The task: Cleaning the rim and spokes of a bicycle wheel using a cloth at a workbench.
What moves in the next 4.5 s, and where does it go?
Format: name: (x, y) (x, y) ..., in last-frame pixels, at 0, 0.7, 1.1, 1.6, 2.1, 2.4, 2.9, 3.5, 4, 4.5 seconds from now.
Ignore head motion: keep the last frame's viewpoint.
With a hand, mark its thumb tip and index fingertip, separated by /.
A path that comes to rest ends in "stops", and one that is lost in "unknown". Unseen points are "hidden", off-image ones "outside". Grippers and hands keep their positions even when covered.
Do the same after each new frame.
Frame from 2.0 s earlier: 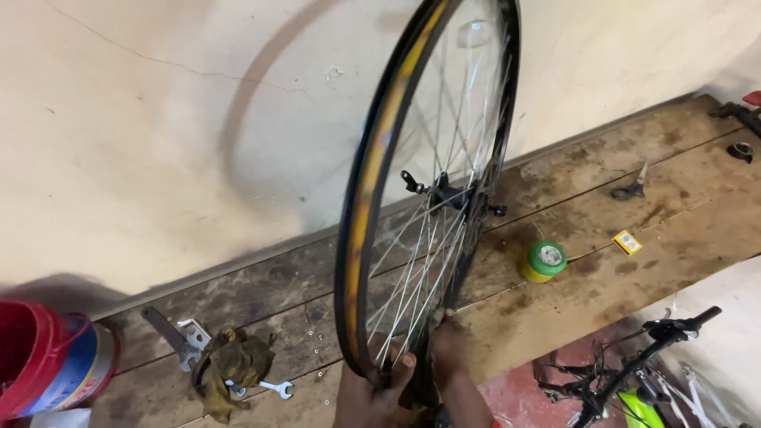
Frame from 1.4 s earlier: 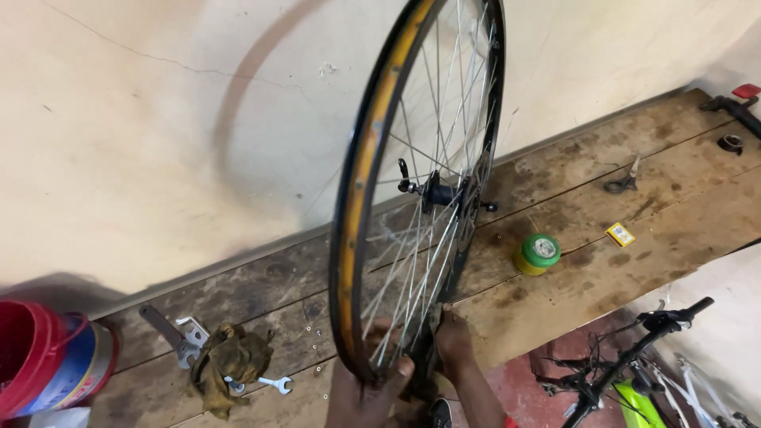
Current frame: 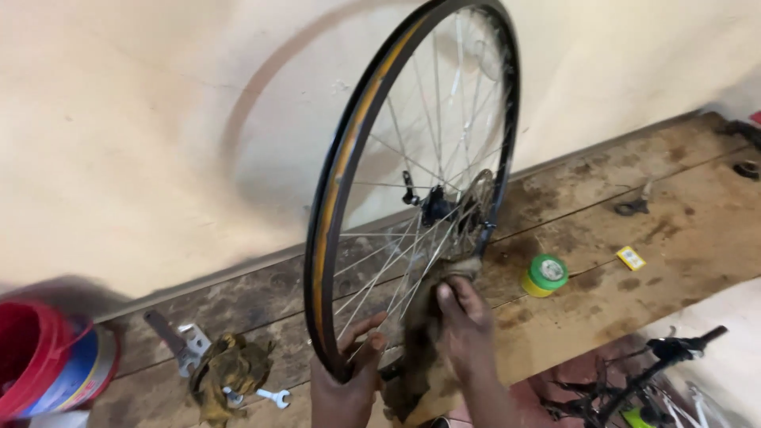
black bicycle wheel: (433, 204) (436, 205) (433, 206) (438, 203) (443, 205) (443, 203) (456, 204) stops
dark grey-green cleaning cloth: (420, 333) (428, 339) (397, 362) (403, 358) (416, 365) (417, 362) (432, 363) (463, 339) (440, 325) (439, 348)
left hand: (382, 330)/(386, 318) (383, 330)/(386, 321) (379, 331)/(381, 321) (384, 326)/(391, 324) (384, 329)/(395, 324) (385, 332)/(388, 328) (401, 325)/(407, 326) (387, 328)/(388, 319) (393, 337)/(396, 333) (395, 331)/(399, 325)
right hand: (441, 288)/(438, 282) (444, 301)/(445, 302) (388, 359)/(380, 363) (389, 359)/(394, 383) (421, 331)/(423, 325) (435, 291)/(430, 307) (448, 281)/(451, 311) (484, 301)/(482, 318) (471, 280)/(456, 276) (445, 313)/(443, 312)

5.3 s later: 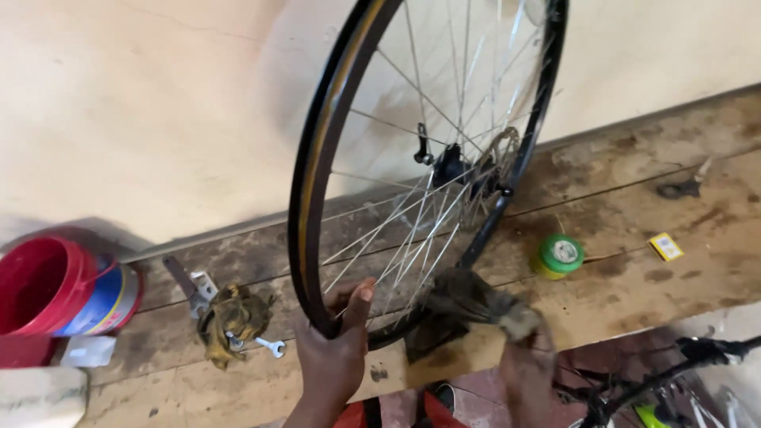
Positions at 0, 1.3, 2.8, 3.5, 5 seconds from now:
black bicycle wheel: (448, 166) (456, 173) (465, 169) (466, 165) (474, 168)
dark grey-green cleaning cloth: (464, 304) (397, 330) (460, 315) (442, 307) (464, 335)
left hand: (367, 286)/(379, 289) (378, 313)/(336, 263) (378, 293)/(396, 301) (407, 301)/(405, 287) (394, 290)/(396, 291)
right hand: (514, 331)/(520, 335) (400, 323)/(404, 301) (464, 316)/(461, 310) (460, 283)/(444, 277) (481, 309)/(470, 298)

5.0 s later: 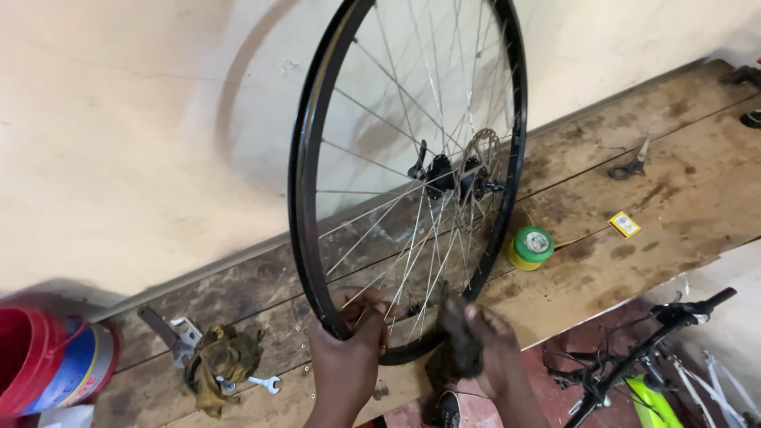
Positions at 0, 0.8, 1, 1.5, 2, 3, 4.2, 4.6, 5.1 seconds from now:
dark grey-green cleaning cloth: (457, 338) (399, 337) (405, 334) (443, 317) (447, 325) (428, 341) (421, 359) (438, 321) (428, 338)
left hand: (382, 304)/(385, 305) (361, 302)/(325, 261) (357, 310)/(334, 276) (356, 315)/(369, 297) (377, 292)/(390, 282) (383, 291)/(394, 285) (397, 314)/(388, 319) (384, 303)/(386, 279) (387, 294)/(392, 265)
right hand: (468, 309)/(456, 301) (397, 344)/(403, 352) (411, 341)/(411, 344) (458, 264)/(467, 262) (453, 287)/(454, 290) (417, 335)/(425, 341) (446, 330)/(401, 341) (446, 263)/(443, 254) (429, 295)/(425, 304)

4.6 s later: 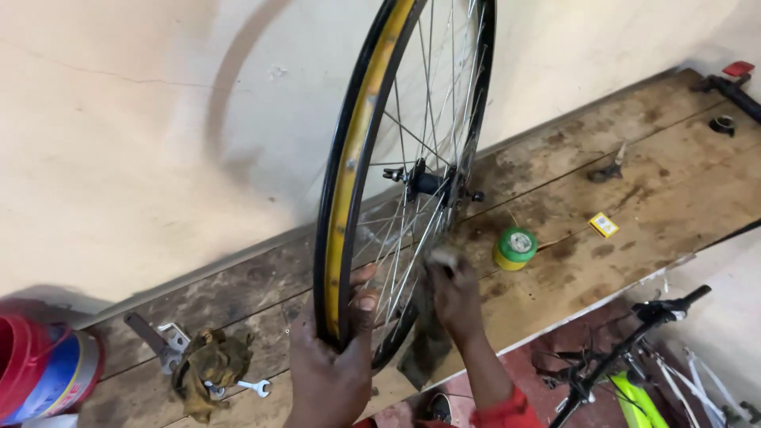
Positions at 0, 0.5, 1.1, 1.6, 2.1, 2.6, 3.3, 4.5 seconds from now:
black bicycle wheel: (423, 183) (428, 175) (417, 172) (409, 178) (391, 180) (391, 184) (380, 187) (362, 196)
dark grey-green cleaning cloth: (427, 319) (417, 336) (424, 320) (412, 335) (402, 319) (387, 308) (386, 311) (382, 337)
left hand: (373, 298)/(375, 275) (375, 289)/(380, 261) (349, 267)/(355, 248) (355, 281)/(321, 241) (325, 284)/(340, 279) (316, 285)/(334, 287) (298, 286)/(321, 283) (278, 310)/(296, 307)
right hand: (434, 262)/(431, 253) (418, 295)/(414, 303) (440, 293)/(432, 290) (409, 295)/(414, 304) (418, 264)/(405, 280) (383, 294)/(385, 297) (390, 325)/(385, 315) (376, 293)/(373, 302)

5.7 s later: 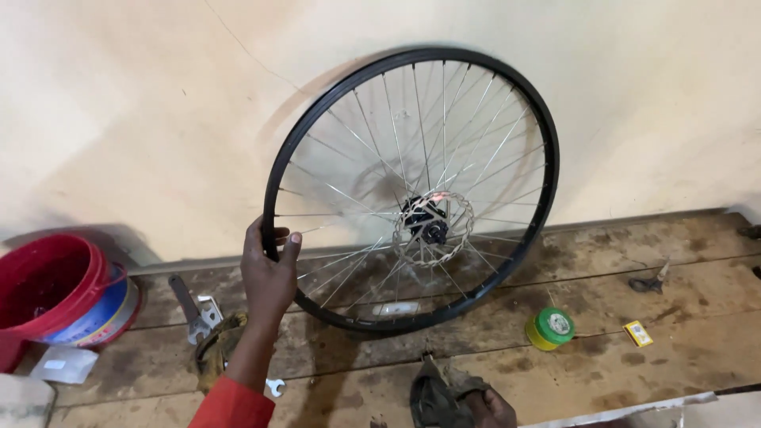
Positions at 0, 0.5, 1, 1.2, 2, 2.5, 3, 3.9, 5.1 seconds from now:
dark grey-green cleaning cloth: (442, 396) (435, 383) (426, 369) (416, 384) (398, 399) (410, 367) (353, 377) (485, 357) (443, 323)
left hand: (295, 234)/(274, 216) (299, 267)/(280, 259) (388, 352)/(404, 360) (399, 364)/(415, 359) (371, 364)/(393, 363) (342, 382)/(349, 369) (315, 362)/(331, 362) (439, 321)/(449, 342) (395, 286)/(406, 290)

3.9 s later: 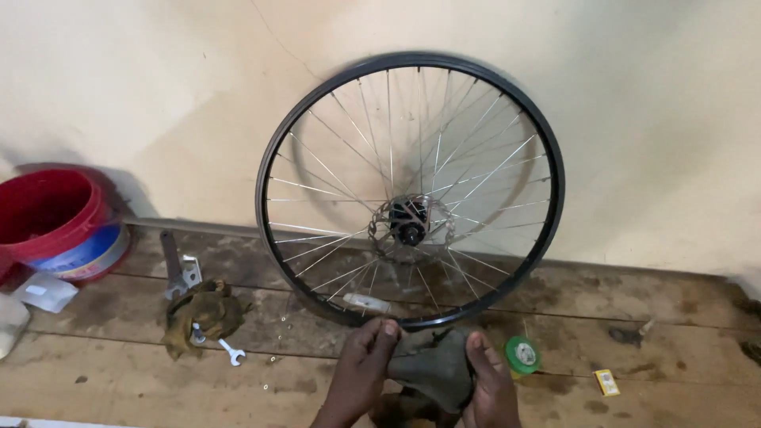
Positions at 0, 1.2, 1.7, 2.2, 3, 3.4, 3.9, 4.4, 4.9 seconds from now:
black bicycle wheel: (409, 216) (409, 216) (409, 216) (409, 216) (409, 216) (409, 216) (406, 231) (401, 261) (390, 271)
dark grey-green cleaning cloth: (430, 371) (396, 329) (411, 330) (424, 330) (420, 310) (462, 332) (485, 392) (485, 385) (402, 367)
left hand: (392, 325)/(399, 349) (358, 283)/(368, 290) unknown

